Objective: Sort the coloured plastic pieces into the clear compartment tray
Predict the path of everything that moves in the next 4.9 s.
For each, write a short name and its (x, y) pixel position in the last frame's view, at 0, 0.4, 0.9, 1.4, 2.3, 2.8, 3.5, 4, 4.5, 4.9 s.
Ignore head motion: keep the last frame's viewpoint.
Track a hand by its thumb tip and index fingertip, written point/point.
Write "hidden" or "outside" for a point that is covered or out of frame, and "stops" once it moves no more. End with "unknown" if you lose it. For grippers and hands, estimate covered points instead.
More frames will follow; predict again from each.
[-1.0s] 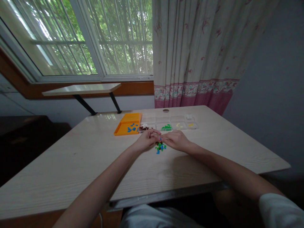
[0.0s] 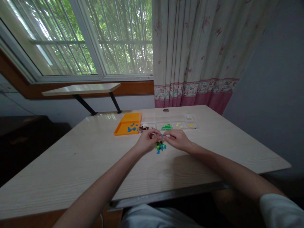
small blue plastic piece: (162, 135) (161, 135) (160, 133) (155, 127) (132, 126) hidden hidden hidden hidden hidden
small dark brown plastic piece: hidden hidden hidden hidden hidden hidden hidden (162, 139) (162, 139) (156, 130)
left hand: (163, 138)/(161, 136) (162, 137)/(161, 136) (159, 134)/(159, 132) (155, 129)/(154, 127) (133, 125)/(132, 126) (155, 138)/(157, 139) (161, 141)/(161, 140) (160, 141)/(161, 140) (160, 140)/(161, 140) (155, 131)/(155, 129)
right hand: (164, 138)/(164, 136) (164, 137)/(163, 136) (165, 137)/(163, 136) (164, 143)/(159, 144) (165, 143)/(164, 141) (165, 140)/(165, 140) (164, 141)/(164, 140) (164, 140)/(165, 140) (164, 140)/(164, 140) (166, 143)/(163, 144)

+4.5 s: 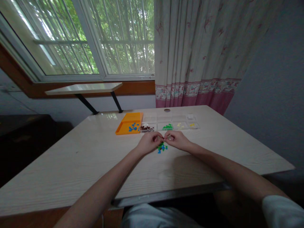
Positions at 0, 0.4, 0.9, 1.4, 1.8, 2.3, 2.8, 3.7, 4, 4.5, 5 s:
small dark brown plastic piece: (163, 139) (157, 129) (157, 128) (157, 128) (157, 127) (155, 125) hidden hidden hidden hidden hidden
small green plastic piece: hidden hidden hidden hidden hidden hidden hidden hidden (164, 136) (167, 132) (172, 130)
left hand: (162, 140)/(162, 140) (156, 131)/(157, 129) (155, 130)/(156, 127) (155, 129)/(156, 127) (155, 130)/(155, 127) (154, 128)/(153, 125) (148, 127)/(148, 125) (166, 137)/(164, 140) (165, 137)/(164, 140) (161, 135)/(160, 138) (152, 147)/(152, 148)
right hand: (165, 140)/(165, 140) (167, 143)/(164, 143) (168, 143)/(164, 144) (167, 143)/(163, 143) (167, 144)/(164, 143) (166, 145)/(163, 144) (166, 140)/(165, 139) (166, 138)/(165, 137) (166, 138)/(165, 137) (169, 134)/(168, 134) (173, 130)/(173, 130)

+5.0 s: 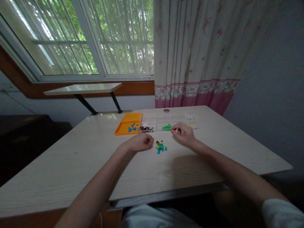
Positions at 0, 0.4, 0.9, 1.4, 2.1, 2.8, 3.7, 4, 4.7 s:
small cream plastic piece: hidden hidden hidden hidden hidden (162, 136) (164, 135) (173, 128) (174, 128)
left hand: (151, 147)/(152, 148) (152, 148)/(153, 149) (151, 146)/(150, 146) (147, 145)/(149, 145) (147, 144)/(149, 146) (163, 136)/(162, 138) (163, 136)/(162, 137) (156, 139)/(160, 139) (154, 139)/(157, 140)
right hand: (172, 130)/(172, 131) (173, 129)/(173, 129) (173, 127)/(173, 127) (173, 127)/(171, 127) (169, 134)/(167, 134) (163, 139)/(164, 138) (166, 137)/(166, 137) (174, 129)/(173, 129) (175, 128)/(175, 128)

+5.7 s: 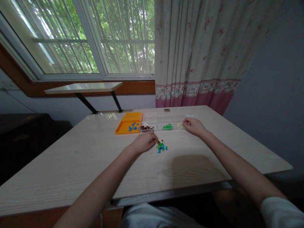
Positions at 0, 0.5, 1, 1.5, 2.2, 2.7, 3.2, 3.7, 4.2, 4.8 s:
small yellow plastic piece: hidden hidden hidden hidden hidden (163, 138) (173, 129) (173, 127) stops
right hand: (184, 124)/(184, 124) (180, 127)/(178, 127) (170, 141)/(167, 142) (170, 141)/(167, 142) (168, 142)/(166, 141) (164, 141)/(164, 140) (174, 129)/(172, 129) (175, 129)/(173, 128) stops

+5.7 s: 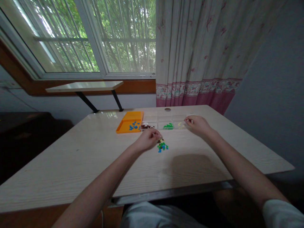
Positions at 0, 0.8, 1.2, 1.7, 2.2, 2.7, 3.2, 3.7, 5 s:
small cream plastic piece: hidden (165, 135) (169, 129) (175, 124) (178, 121) (179, 124) hidden hidden hidden
thin dark brown plastic piece: hidden hidden hidden hidden hidden hidden (164, 140) (165, 135) (148, 120)
left hand: (160, 136)/(161, 139) (167, 136)/(164, 138) (160, 137)/(160, 138) (158, 142)/(158, 143) (156, 142)/(157, 144) (156, 142)/(157, 145) (159, 142)/(162, 143) (164, 137)/(163, 137) (146, 122)/(146, 121)
right hand: (186, 122)/(185, 122) (167, 137)/(166, 136) (171, 131)/(170, 130) (177, 126)/(175, 125) (179, 123)/(178, 122) (181, 124)/(180, 124) (166, 142)/(165, 141) (167, 137)/(167, 138) (173, 145)/(169, 147)

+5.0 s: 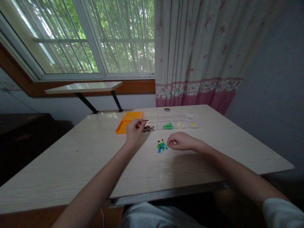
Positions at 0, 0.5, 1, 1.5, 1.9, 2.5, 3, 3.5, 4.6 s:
thin dark brown plastic piece: (147, 120) (142, 125) hidden hidden hidden hidden hidden hidden hidden
small green plastic piece: hidden hidden hidden hidden (164, 136) (166, 134) (174, 125) (173, 123) hidden
small blue plastic piece: hidden hidden hidden hidden (159, 151) (159, 151) (159, 150) (159, 149) (162, 138)
left hand: (145, 122)/(145, 122) (141, 125)/(141, 125) (160, 137)/(161, 138) (164, 139)/(163, 139) (162, 137)/(163, 138) (162, 138)/(162, 137) (160, 152)/(156, 152) (156, 151)/(156, 152) (162, 137)/(162, 140)
right hand: (173, 145)/(168, 148) (173, 145)/(169, 147) (169, 139)/(166, 138) (167, 138)/(165, 137) (166, 138)/(165, 137) (167, 136)/(167, 136) (176, 126)/(175, 125) (176, 124)/(175, 124) (165, 140)/(164, 138)

